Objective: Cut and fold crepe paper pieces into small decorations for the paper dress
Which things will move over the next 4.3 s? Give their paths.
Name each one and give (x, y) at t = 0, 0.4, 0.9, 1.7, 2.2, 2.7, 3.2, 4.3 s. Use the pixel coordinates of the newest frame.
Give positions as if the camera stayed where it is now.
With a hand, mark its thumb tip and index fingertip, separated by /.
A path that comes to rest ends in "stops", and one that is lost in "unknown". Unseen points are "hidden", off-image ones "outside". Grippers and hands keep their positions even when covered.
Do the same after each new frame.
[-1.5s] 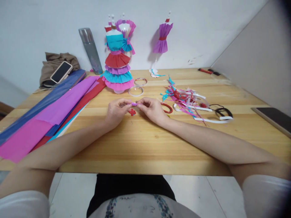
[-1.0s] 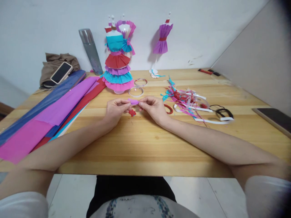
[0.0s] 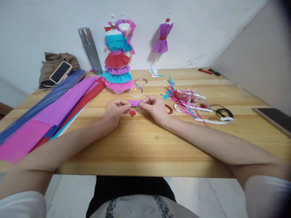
left hand: (134, 104)/(129, 105) (134, 104)/(129, 104) (132, 104)/(131, 101) (130, 104)/(131, 104) (133, 104)/(128, 101) (131, 104)/(133, 102) (130, 105)/(131, 96) (133, 107)/(132, 98)
right hand: (137, 104)/(142, 105) (138, 104)/(139, 104) (137, 105)/(135, 103) (138, 105)/(136, 105) (138, 104)/(138, 102) (138, 105)/(134, 102) (138, 105)/(135, 98) (137, 106)/(136, 99)

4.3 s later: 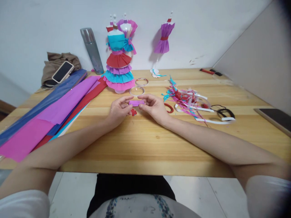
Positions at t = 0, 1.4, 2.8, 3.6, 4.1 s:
left hand: (134, 106)/(134, 98) (134, 104)/(135, 101) (132, 107)/(135, 104) (136, 108)/(135, 110) (138, 108)/(134, 109)
right hand: (138, 106)/(137, 99) (139, 104)/(136, 105) (141, 105)/(138, 106) (136, 110)/(136, 109) (136, 109)/(134, 107)

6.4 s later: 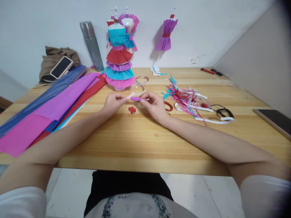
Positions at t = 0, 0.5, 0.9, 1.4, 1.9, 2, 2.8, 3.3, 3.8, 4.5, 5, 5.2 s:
small purple crepe paper piece: (137, 99) (133, 107) (133, 107) (132, 107) (133, 106) stops
small pale pink paper strip: (130, 96) (133, 103) (133, 104) (133, 103) (132, 100) (132, 100) (134, 101) stops
left hand: (128, 98)/(127, 102) (132, 103)/(130, 107) (133, 105)/(131, 107) (135, 100)/(135, 101) (136, 104)/(134, 102) (135, 103)/(133, 102) (137, 103)/(133, 102) (135, 103)/(132, 100) (132, 101)/(129, 96) (137, 102)/(130, 102) (134, 102)/(131, 100) (133, 102)/(131, 97)
right hand: (139, 100)/(140, 102) (136, 107)/(136, 107) (137, 106)/(137, 107) (137, 106)/(138, 107) (137, 106)/(137, 107) (136, 106)/(137, 108) (137, 105)/(137, 107) (137, 105)/(137, 106) stops

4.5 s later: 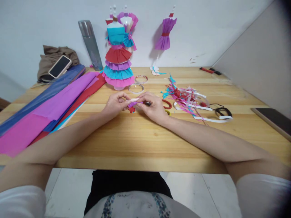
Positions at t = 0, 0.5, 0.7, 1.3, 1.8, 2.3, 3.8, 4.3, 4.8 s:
small pale pink paper strip: (133, 100) (134, 99) (134, 99) (134, 100) (131, 98) (136, 100) (137, 104) (136, 104) (137, 106)
left hand: (136, 102)/(129, 101) (133, 101)/(130, 100) (132, 101)/(130, 97) (134, 102)/(130, 103) (128, 100)/(121, 102) (137, 102)/(134, 105) (132, 105)/(133, 107) stops
right hand: (136, 103)/(137, 105) (137, 103)/(138, 104) (137, 102)/(138, 104) (137, 104)/(137, 106) (134, 108)/(135, 111) (135, 105)/(135, 107) (137, 101)/(138, 102) stops

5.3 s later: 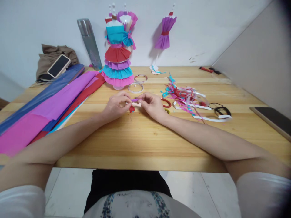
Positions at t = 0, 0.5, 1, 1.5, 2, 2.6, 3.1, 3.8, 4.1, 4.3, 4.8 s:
small purple crepe paper piece: (135, 101) (135, 99) (135, 95) (139, 98) (143, 96) (146, 93) (136, 98) (135, 100) (134, 100) stops
small pale pink paper strip: (136, 104) (135, 103) (133, 101) (136, 105) (139, 109) (138, 107) (135, 104) (134, 104) stops
left hand: (131, 102)/(132, 106) (130, 101)/(131, 103) (130, 102)/(133, 103) (134, 108)/(138, 105) (134, 110)/(136, 110) (133, 107)/(133, 110) (133, 105)/(135, 105) (134, 103)/(132, 102) stops
right hand: (137, 101)/(136, 101) (137, 98)/(138, 98) (136, 100)/(136, 102) (134, 102)/(137, 106) (141, 97)/(141, 100) (142, 96)/(144, 96) (138, 100)/(135, 101) (134, 103)/(132, 102) (135, 103)/(131, 104) (134, 104)/(131, 105) (134, 105)/(131, 106)

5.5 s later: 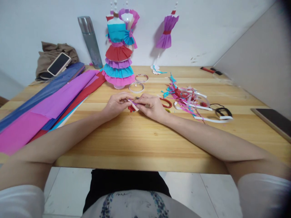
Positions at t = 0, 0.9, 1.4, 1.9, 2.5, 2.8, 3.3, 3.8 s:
left hand: (134, 103)/(134, 101) (134, 103)/(131, 100) (136, 103)/(132, 102) (137, 107)/(133, 104) (135, 106)/(132, 107) (138, 104)/(131, 104) (139, 106)/(133, 107) (139, 107)/(132, 110)
right hand: (134, 105)/(131, 106) (132, 108)/(132, 100) (135, 104)/(133, 103) (136, 105)/(135, 106) (136, 105)/(134, 105) (137, 104)/(134, 98) (136, 105)/(133, 103) (137, 102)/(135, 107)

